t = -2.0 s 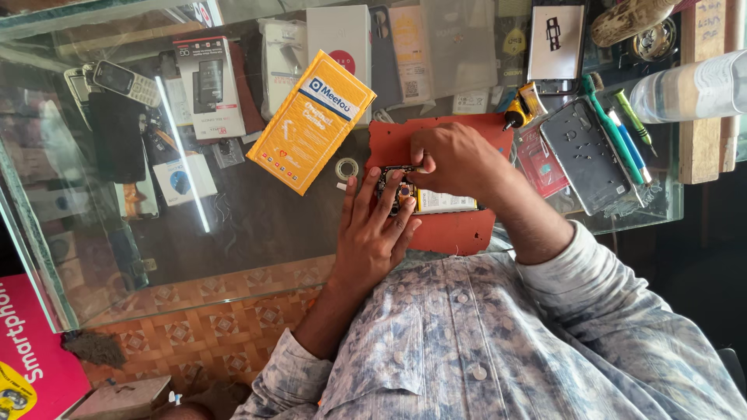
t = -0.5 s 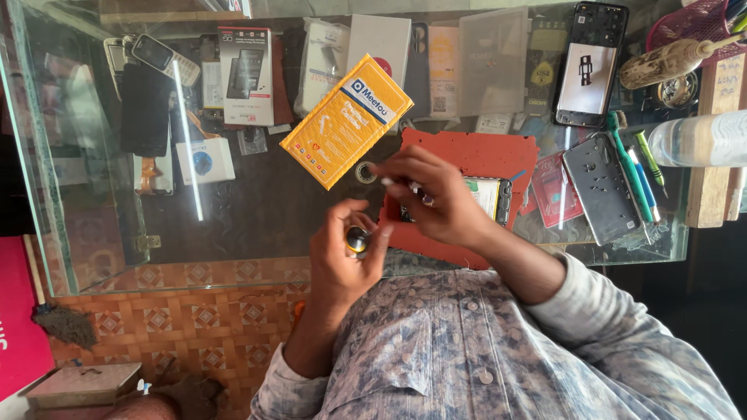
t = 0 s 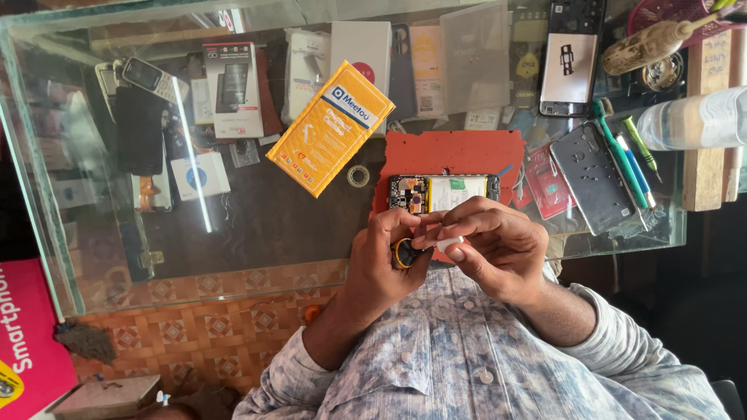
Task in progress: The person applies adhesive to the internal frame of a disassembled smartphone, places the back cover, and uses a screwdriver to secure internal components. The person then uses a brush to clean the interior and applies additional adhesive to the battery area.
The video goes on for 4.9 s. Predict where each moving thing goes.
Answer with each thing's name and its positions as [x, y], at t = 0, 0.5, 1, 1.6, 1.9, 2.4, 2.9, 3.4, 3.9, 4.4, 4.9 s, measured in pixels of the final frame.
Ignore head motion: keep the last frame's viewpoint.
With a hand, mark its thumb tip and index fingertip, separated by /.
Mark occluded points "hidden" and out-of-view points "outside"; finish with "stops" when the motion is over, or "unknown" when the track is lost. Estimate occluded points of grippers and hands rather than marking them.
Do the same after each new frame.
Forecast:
glue tube with yellow and black top: [404, 253] [407, 250] [434, 252] [452, 220] [471, 202] [520, 84] [528, 87] stops
small white glue cap: [449, 243] [449, 242] [463, 226] [476, 211] [482, 204] [517, 152] [552, 99] stops
small black bracket: [567, 58] [567, 58] [567, 58] [567, 58] [567, 58] [567, 58] [496, 135] [424, 212] [406, 214] stops
left hand: [432, 242]/[410, 217] [434, 239]/[412, 214] [440, 233]/[443, 214] [458, 222]/[457, 182] [474, 214]/[484, 177] [434, 199]/[397, 151] [399, 206]/[381, 179] [413, 214]/[419, 208] [384, 218]/[382, 205] [395, 221]/[396, 208] [396, 220]/[397, 212]
right hand: [453, 247]/[447, 235] [450, 247]/[444, 235] [428, 245]/[443, 242] [467, 225]/[476, 225] [464, 222]/[470, 192] [544, 77]/[547, 75] [565, 68]/[568, 70] [443, 222]/[436, 206] [425, 218]/[422, 205] [421, 225]/[421, 210] [422, 226]/[424, 217]

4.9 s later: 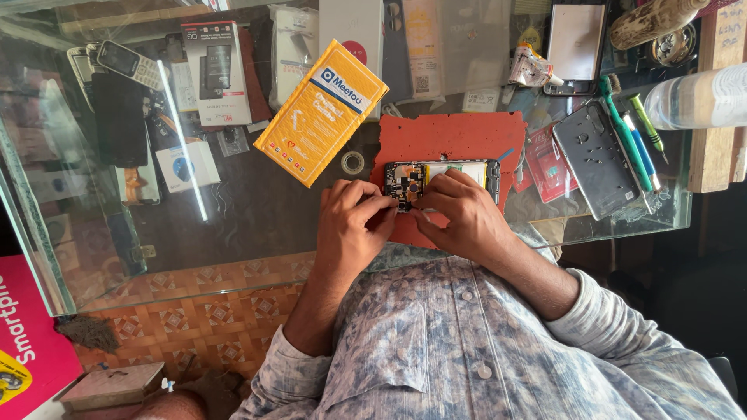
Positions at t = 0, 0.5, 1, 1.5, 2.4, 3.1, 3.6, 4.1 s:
black phone back frame with grey panel: [575, 42] [575, 42] [575, 42] [575, 42] [586, 33] [608, 41] [422, 199] [431, 203]
left hand: [391, 211]/[392, 203] [393, 209]/[389, 204] [392, 209]/[387, 201] [373, 188]/[372, 183] [373, 189]/[372, 185] [373, 189]/[373, 182] [397, 195]/[393, 180] [417, 204]/[414, 182]
right hand: [418, 217]/[420, 208] [417, 215]/[418, 205] [431, 210]/[433, 202] [610, 102]/[613, 105] [602, 65]/[615, 52] [626, 76]/[635, 64] [464, 201]/[458, 185] [447, 172]/[457, 174]

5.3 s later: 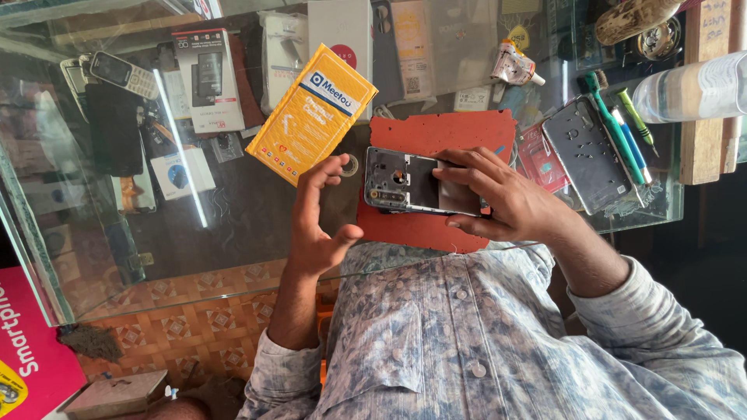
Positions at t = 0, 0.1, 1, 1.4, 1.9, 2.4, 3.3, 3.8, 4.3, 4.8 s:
opened smartphone with battery: [425, 209] [425, 209] [425, 209] [425, 209] [425, 209] [425, 209] [446, 179] [464, 177] [464, 168] [465, 165]
black phone back frame with grey panel: [425, 183] [422, 191] [435, 185] [433, 186] [432, 186] [433, 187] [434, 186] [436, 179] [436, 175] [435, 172]
left hand: [361, 235]/[335, 159] [379, 236]/[348, 166] [391, 227]/[368, 170] [393, 226]/[381, 176] [392, 220]/[383, 181] [394, 219]/[386, 181] [391, 216]/[388, 178] [418, 198]/[412, 164] [419, 187]/[423, 166] [419, 180]/[422, 166]
right hand: [450, 226]/[438, 169] [448, 232]/[433, 174] [458, 219]/[448, 176] [450, 218]/[438, 183] [450, 219]/[435, 186] [452, 217]/[436, 186] [453, 223]/[439, 181] [472, 197]/[453, 171] [453, 184]/[454, 172] [451, 179]/[445, 167]

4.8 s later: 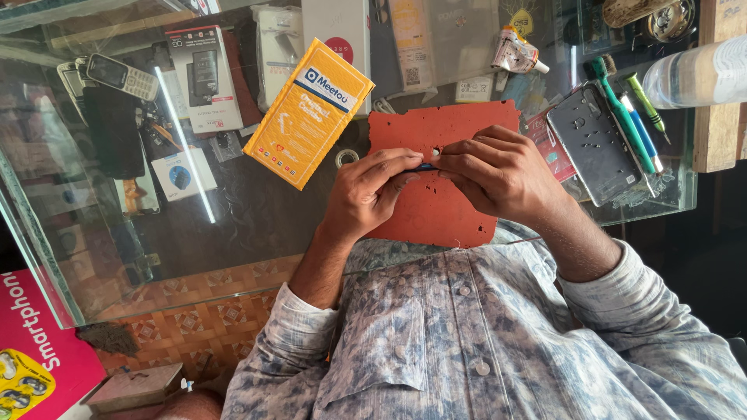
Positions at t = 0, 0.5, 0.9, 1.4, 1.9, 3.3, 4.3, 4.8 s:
opened smartphone with battery: [428, 167] [426, 164] [413, 176] [442, 169] [441, 169] [481, 162] [408, 174] [434, 171]
black phone back frame with grey panel: [428, 166] [426, 162] [413, 175] [442, 168] [441, 167] [481, 159] [409, 168] [434, 169]
left hand: [413, 174]/[415, 159] [400, 173]/[402, 152] [399, 184]/[401, 164] [398, 178]/[395, 175] [422, 181]/[428, 159] [472, 166]/[482, 145] [369, 183]/[363, 158] [416, 174]/[416, 166]
right hand: [445, 172]/[438, 160] [444, 170]/[440, 155] [422, 185]/[422, 166] [421, 181]/[415, 175] [462, 171]/[460, 164] [503, 164]/[507, 147] [437, 194]/[442, 158] [463, 173]/[453, 169]

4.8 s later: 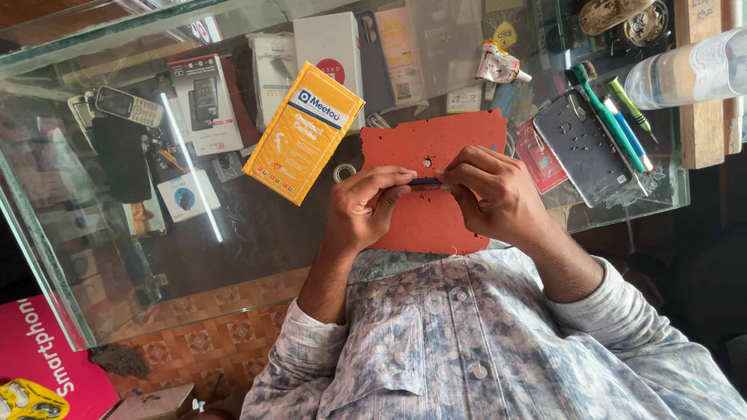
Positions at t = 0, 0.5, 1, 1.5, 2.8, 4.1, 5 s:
opened smartphone with battery: [425, 182] [441, 179] [452, 164] [419, 185] [412, 188] stops
black phone back frame with grey panel: [425, 180] [441, 177] [452, 160] [424, 176] [419, 179] stops
left hand: [408, 186]/[407, 178] [410, 187]/[408, 175] [426, 182]/[420, 171] [403, 157]/[391, 138] [394, 149]/[387, 145] stops
right hand: [453, 182]/[442, 179] [482, 179]/[475, 172] [495, 178]/[501, 136] [445, 213]/[443, 173] [440, 214]/[433, 179] stops

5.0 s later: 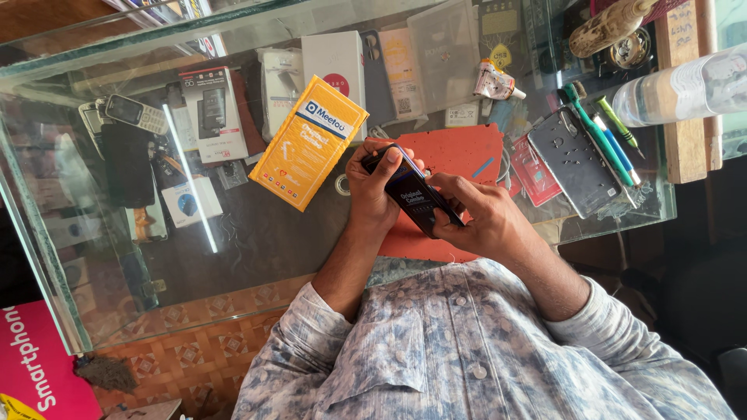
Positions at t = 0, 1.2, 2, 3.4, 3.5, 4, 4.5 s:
opened smartphone with battery: [412, 194] [410, 188] [440, 182] [435, 174] stops
black phone back frame with grey panel: [420, 184] [415, 180] [440, 182] [435, 174] stops
lime green screwdriver: [619, 124] [619, 124] [619, 124] [616, 114] [614, 116] [622, 118] [603, 169]
left hand: [393, 153]/[390, 150] [388, 155]/[384, 150] [415, 214]/[414, 191] [541, 155]/[543, 142] [544, 139]/[546, 136] [551, 126]/[551, 125] [435, 191]/[426, 180]
right hand: [439, 221]/[432, 181] [424, 214]/[429, 178] [461, 208]/[442, 183] [624, 143]/[626, 132] [620, 143]/[623, 133] [629, 142]/[631, 127] [570, 183]/[640, 166]

